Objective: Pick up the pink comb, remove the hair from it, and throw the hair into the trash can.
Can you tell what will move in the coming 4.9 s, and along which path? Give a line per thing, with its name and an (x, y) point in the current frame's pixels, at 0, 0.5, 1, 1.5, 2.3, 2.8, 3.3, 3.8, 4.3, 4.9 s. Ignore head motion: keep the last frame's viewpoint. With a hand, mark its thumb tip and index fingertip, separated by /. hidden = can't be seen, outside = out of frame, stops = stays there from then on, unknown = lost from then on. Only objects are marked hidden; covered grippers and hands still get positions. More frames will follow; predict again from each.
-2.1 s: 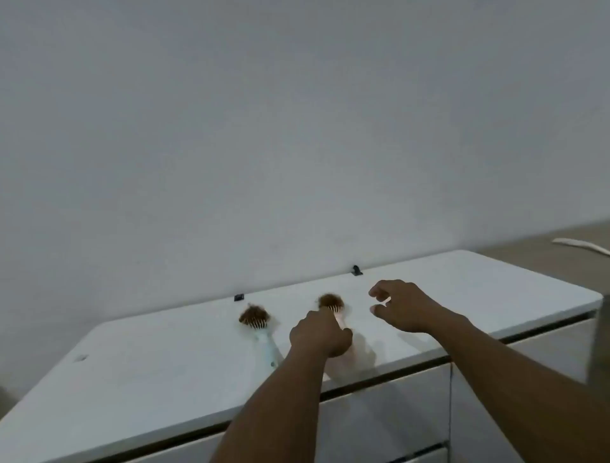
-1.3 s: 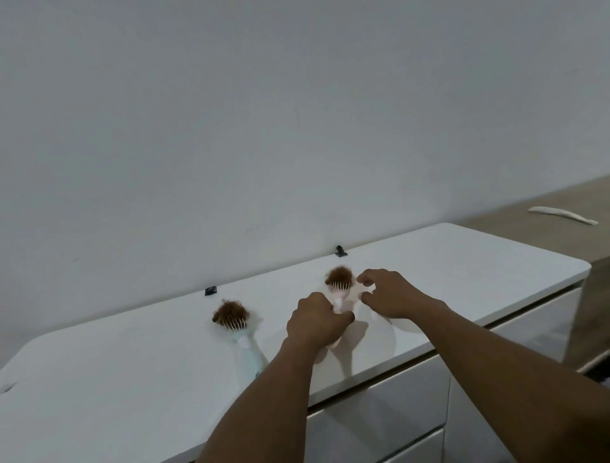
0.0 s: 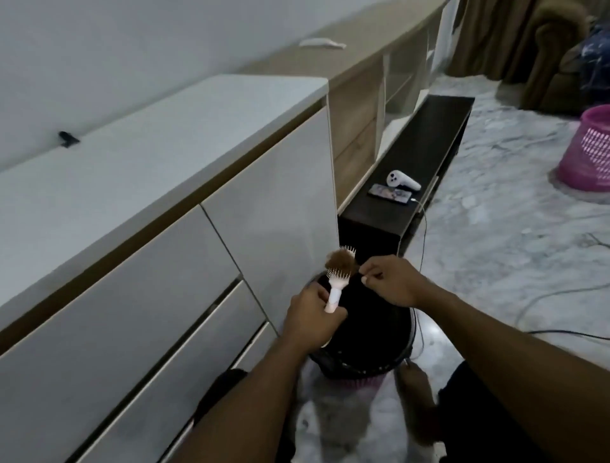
pink hairbrush: (335, 290) (339, 321) (340, 321) (339, 315) (338, 314) (338, 315) (338, 317) (337, 316) (339, 318) (329, 315)
brown hair clump: (340, 261) (344, 296) (346, 297) (344, 289) (347, 290) (349, 289) (353, 301) (348, 295) (349, 297) (361, 296)
left hand: (344, 309)/(331, 305) (341, 339)/(332, 334) (343, 336)/(337, 332) (342, 325)/(342, 330) (342, 325)/(339, 330) (341, 327)/(337, 331) (342, 329)/(338, 334) (341, 328)/(336, 332) (343, 331)/(338, 334) (334, 328)/(330, 331)
right hand: (365, 280)/(361, 277) (358, 304)/(358, 306) (354, 308)/(356, 308) (343, 300)/(348, 293) (355, 293)/(356, 293) (344, 297)/(347, 278) (364, 298)/(364, 286) (354, 297)/(354, 294) (346, 296)/(349, 294) (363, 298)/(359, 291)

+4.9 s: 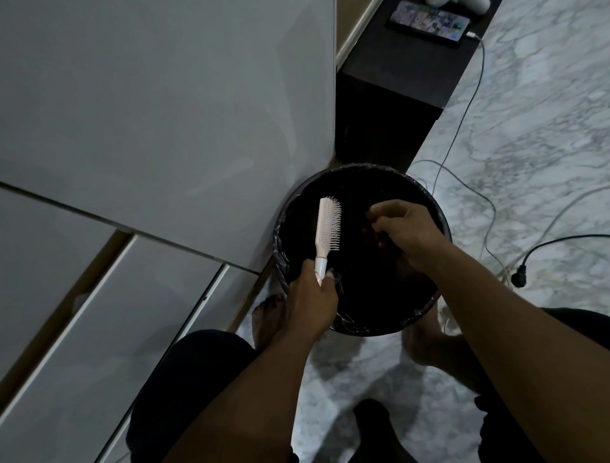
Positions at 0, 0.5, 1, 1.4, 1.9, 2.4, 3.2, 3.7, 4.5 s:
pink hairbrush: (322, 253) (333, 250) (323, 251) (333, 253) (337, 251) (345, 251) (332, 252) (343, 249) (342, 259)
left hand: (329, 272)/(323, 276) (339, 271)/(330, 277) (329, 271)/(324, 276) (339, 272)/(335, 280) (342, 271)/(339, 278) (352, 271)/(348, 278) (339, 272)/(334, 278) (351, 270)/(345, 278) (346, 278)/(343, 283)
right hand: (376, 226)/(370, 214) (348, 251)/(345, 252) (383, 228)/(381, 239) (351, 234)/(351, 230) (350, 228)/(353, 233) (334, 216)/(335, 235) (347, 216)/(355, 227) (363, 205)/(359, 229) (345, 224)/(348, 231)

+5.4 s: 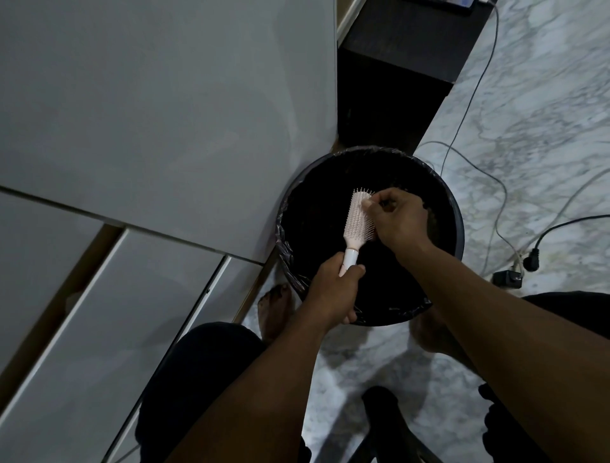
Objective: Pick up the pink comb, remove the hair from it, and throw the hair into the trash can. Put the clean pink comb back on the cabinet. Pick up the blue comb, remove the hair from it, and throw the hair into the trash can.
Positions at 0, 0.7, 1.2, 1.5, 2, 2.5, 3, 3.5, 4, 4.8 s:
pink hairbrush: (353, 245) (355, 244) (337, 240) (342, 245) (339, 240) (310, 239) hidden hidden hidden hidden
left hand: (360, 264)/(359, 273) (361, 267)/(360, 274) (346, 259)/(348, 263) (347, 266)/(349, 271) (345, 261)/(345, 268) (321, 267)/(312, 275) unknown
right hand: (365, 199)/(369, 203) (354, 194)/(369, 197) (342, 213)/(353, 213) (342, 220)/(352, 229) (385, 199)/(379, 219) (360, 210)/(359, 195) unknown

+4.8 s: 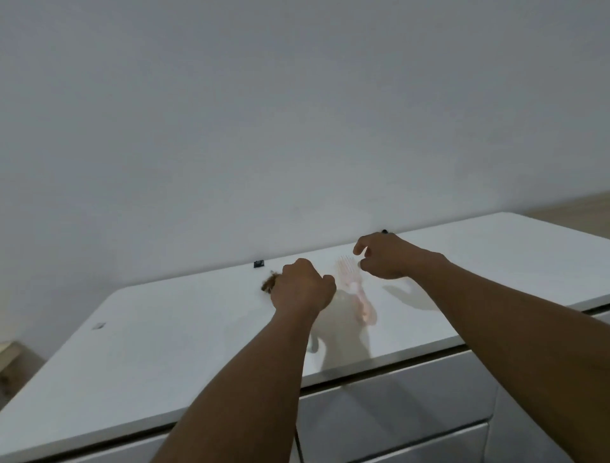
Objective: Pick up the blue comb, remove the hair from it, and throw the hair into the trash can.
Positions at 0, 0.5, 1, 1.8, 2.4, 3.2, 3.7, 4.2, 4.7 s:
light blue hairbrush: (291, 311) (291, 313) (303, 280) outside outside outside outside outside outside
brown hair clump: (270, 283) (270, 283) (303, 241) outside outside outside outside outside outside
left hand: (322, 276)/(309, 279) (303, 307)/(277, 303) (314, 285)/(296, 289) outside outside outside outside outside outside
right hand: (362, 261)/(356, 252) (306, 277)/(296, 274) (308, 252)/(310, 244) outside outside outside outside outside outside

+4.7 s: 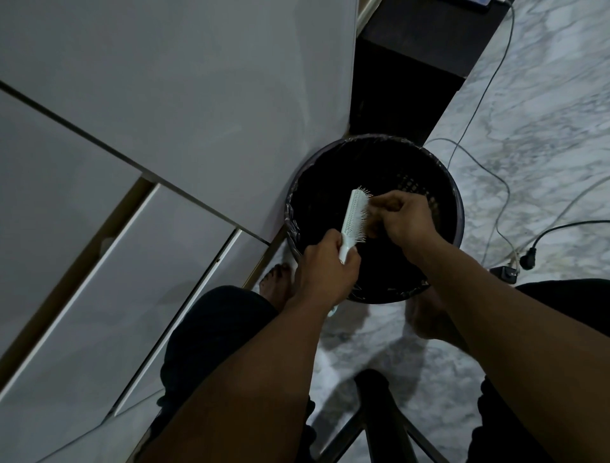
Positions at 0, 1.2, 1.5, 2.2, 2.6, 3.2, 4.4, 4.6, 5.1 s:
light blue hairbrush: (346, 248) (341, 249) (339, 243) (347, 245) (347, 244) (346, 241) (352, 244) (349, 241) (334, 216)
left hand: (355, 245)/(346, 251) (350, 243)/(338, 250) (345, 238)/(335, 248) (353, 242)/(345, 252) (353, 239)/(346, 250) (350, 234)/(345, 247) (357, 239)/(350, 256) (356, 237)/(350, 253) (346, 207)/(329, 245)
right hand: (373, 213)/(369, 207) (352, 211)/(357, 217) (391, 185)/(382, 202) (361, 195)/(367, 209) (354, 193)/(359, 211) (397, 176)/(384, 205) (364, 191)/(372, 211) (388, 186)/(376, 203) (377, 183)/(390, 189)

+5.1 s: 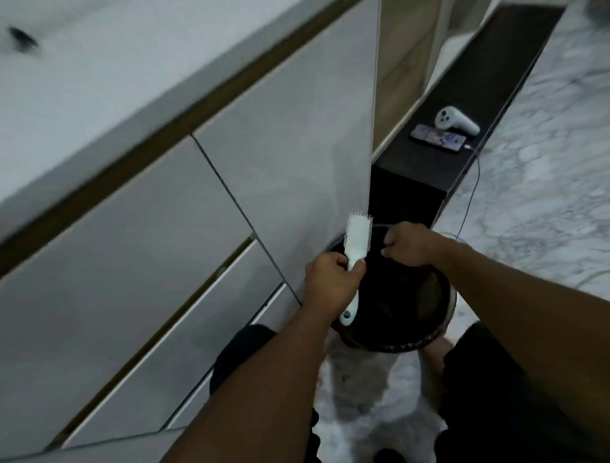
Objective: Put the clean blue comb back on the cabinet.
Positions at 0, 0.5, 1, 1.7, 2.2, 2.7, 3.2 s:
light blue hairbrush: (355, 265) (164, 101) hidden outside outside outside outside
left hand: (362, 261)/(352, 282) (188, 80)/(173, 140) unknown
right hand: (382, 251)/(392, 257) (252, 48)/(273, 59) unknown

